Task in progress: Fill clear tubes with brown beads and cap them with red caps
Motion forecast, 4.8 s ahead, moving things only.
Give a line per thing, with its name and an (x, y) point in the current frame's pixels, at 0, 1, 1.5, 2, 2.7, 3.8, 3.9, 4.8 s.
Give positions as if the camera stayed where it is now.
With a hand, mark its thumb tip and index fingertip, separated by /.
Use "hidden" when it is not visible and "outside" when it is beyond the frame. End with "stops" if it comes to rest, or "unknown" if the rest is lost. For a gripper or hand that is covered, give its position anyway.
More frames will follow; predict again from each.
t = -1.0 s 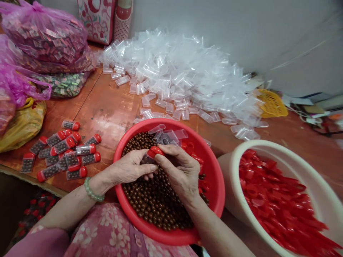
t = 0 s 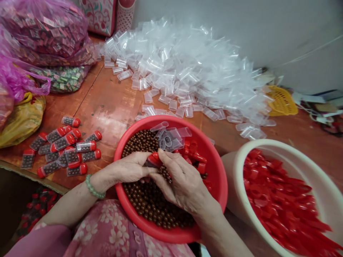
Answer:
clear tube with brown beads: (151, 164) (143, 167) (149, 183) (94, 162) (44, 143) stops
red cap: (155, 158) (147, 156) hidden hidden (53, 140) stops
clear tube with brown beads: hidden hidden hidden (170, 143) hidden (155, 159) (151, 162) (151, 161)
left hand: (162, 175)/(163, 171) (152, 144)/(160, 161) (149, 164)/(145, 171) (66, 134)/(67, 130) (137, 155)/(145, 146) (146, 165)/(153, 146) (143, 160)/(150, 144) (146, 161)/(148, 143)
right hand: (150, 173)/(155, 150) (140, 170)/(145, 148) (140, 178)/(144, 160) (171, 150)/(168, 140) (152, 148)/(150, 148) (154, 168)/(148, 154) (150, 169)/(145, 157) (133, 171)/(129, 166)

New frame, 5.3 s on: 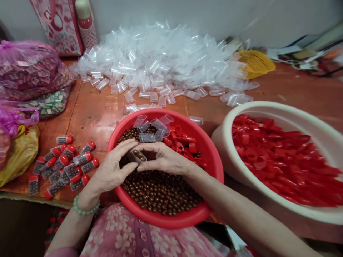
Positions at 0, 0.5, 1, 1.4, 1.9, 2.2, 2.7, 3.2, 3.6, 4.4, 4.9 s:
clear tube with brown beads: (137, 156) (137, 154) (142, 162) (140, 160) (140, 159) (140, 157) (137, 155) (134, 155) (129, 151) (132, 153) (133, 157)
red cap: hidden hidden hidden hidden hidden hidden hidden hidden hidden (190, 145) (150, 157)
clear tube with brown beads: (147, 137) (147, 137) (147, 137) (147, 137) (147, 137) (147, 137) (147, 137) (146, 133) (151, 144) (141, 142) (141, 142)
left hand: (135, 163)/(139, 143) (141, 159)/(145, 152) (146, 167)/(150, 156) (147, 165)/(150, 160) (146, 165)/(149, 160) (146, 164)/(149, 159) (146, 162)/(146, 155) (145, 164)/(144, 154) (140, 155)/(137, 148) (146, 156)/(142, 150) (149, 161)/(144, 155)
right hand: (137, 170)/(131, 159) (145, 169)/(144, 161) (148, 172)/(137, 158) (146, 167)/(154, 161) (147, 166)/(144, 160) (147, 161)/(151, 161) (153, 154)/(150, 150) (150, 141)/(147, 139) (150, 151)/(142, 141) (196, 148)/(193, 148) (155, 165)/(147, 158)

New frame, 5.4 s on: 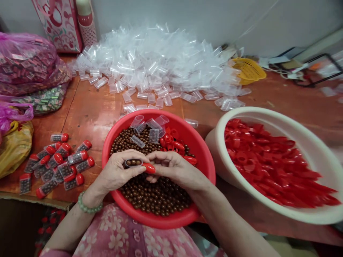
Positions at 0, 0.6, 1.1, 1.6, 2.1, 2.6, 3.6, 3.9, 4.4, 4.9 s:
clear tube with brown beads: (132, 163) (131, 162) (127, 156) (129, 158) (127, 159) (133, 161) (132, 163) (129, 159) (127, 158) (129, 169)
red cap: (149, 168) (145, 163) (141, 159) (141, 143) (132, 150) (136, 154) (136, 155) (133, 152) (129, 150) (128, 156)
left hand: (146, 167)/(149, 163) (145, 165)/(147, 161) (142, 159)/(142, 158) (145, 159)/(146, 159) (146, 162)/(142, 171) (149, 167)/(141, 174) (149, 165)/(142, 176) (143, 160)/(142, 170) (137, 157)/(137, 172) (125, 146)/(135, 154)
right hand: (147, 169)/(140, 165) (144, 169)/(141, 161) (143, 164)/(135, 155) (145, 149)/(142, 139) (137, 154)/(131, 148) (140, 156)/(134, 153) (140, 157)/(133, 152) (139, 167)/(131, 147) (126, 168)/(126, 146) (127, 172)/(123, 151)

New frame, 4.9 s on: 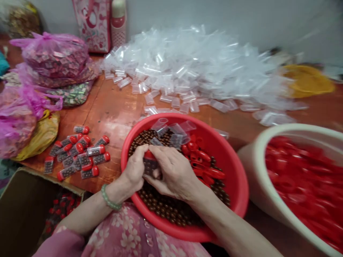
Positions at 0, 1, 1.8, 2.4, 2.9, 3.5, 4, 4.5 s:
clear tube with brown beads: (151, 167) hidden (82, 141) stops
red cap: (150, 155) hidden (89, 145) stops
clear tube with brown beads: (156, 142) (158, 141) (148, 150) (156, 155) (159, 154) (154, 149) (158, 152) (150, 148)
red cap: hidden hidden hidden hidden hidden hidden (197, 138) (167, 146)
left hand: (146, 145)/(156, 154) (98, 138)/(94, 137) (142, 155)/(145, 142) (152, 161)/(153, 140) (162, 161)/(167, 155) (162, 153)/(161, 149) (169, 159)/(167, 151) (167, 158)/(158, 151)
right hand: (145, 170)/(146, 149) (157, 146)/(155, 141) (153, 156)/(144, 153) (155, 164)/(146, 151) (162, 165)/(155, 146) (178, 156)/(176, 143) (195, 142)/(191, 135) (177, 149)/(177, 149)

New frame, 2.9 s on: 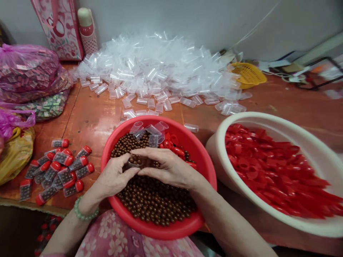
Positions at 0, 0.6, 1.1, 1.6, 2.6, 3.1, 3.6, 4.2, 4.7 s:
clear tube with brown beads: (134, 162) (130, 157) (131, 162) (125, 158) (126, 156) (125, 156) (129, 159) stops
red cap: hidden hidden (168, 139) (139, 153) (138, 159) (147, 145) (130, 147) (146, 144) (129, 148)
left hand: (138, 168)/(143, 161) (137, 160)/(137, 155) (140, 167)/(139, 159) (140, 166)/(132, 159) (134, 165)/(137, 153) (127, 173)/(135, 151) (132, 168)/(141, 158) (134, 165)/(140, 156) (136, 164)/(141, 157)
right hand: (138, 173)/(129, 155) (153, 159)/(150, 148) (167, 143)/(163, 137) (146, 156)/(149, 154) (138, 165)/(130, 153) (146, 148)/(145, 145) (131, 147)/(125, 143) (146, 146)/(140, 140) (130, 150)/(124, 145)

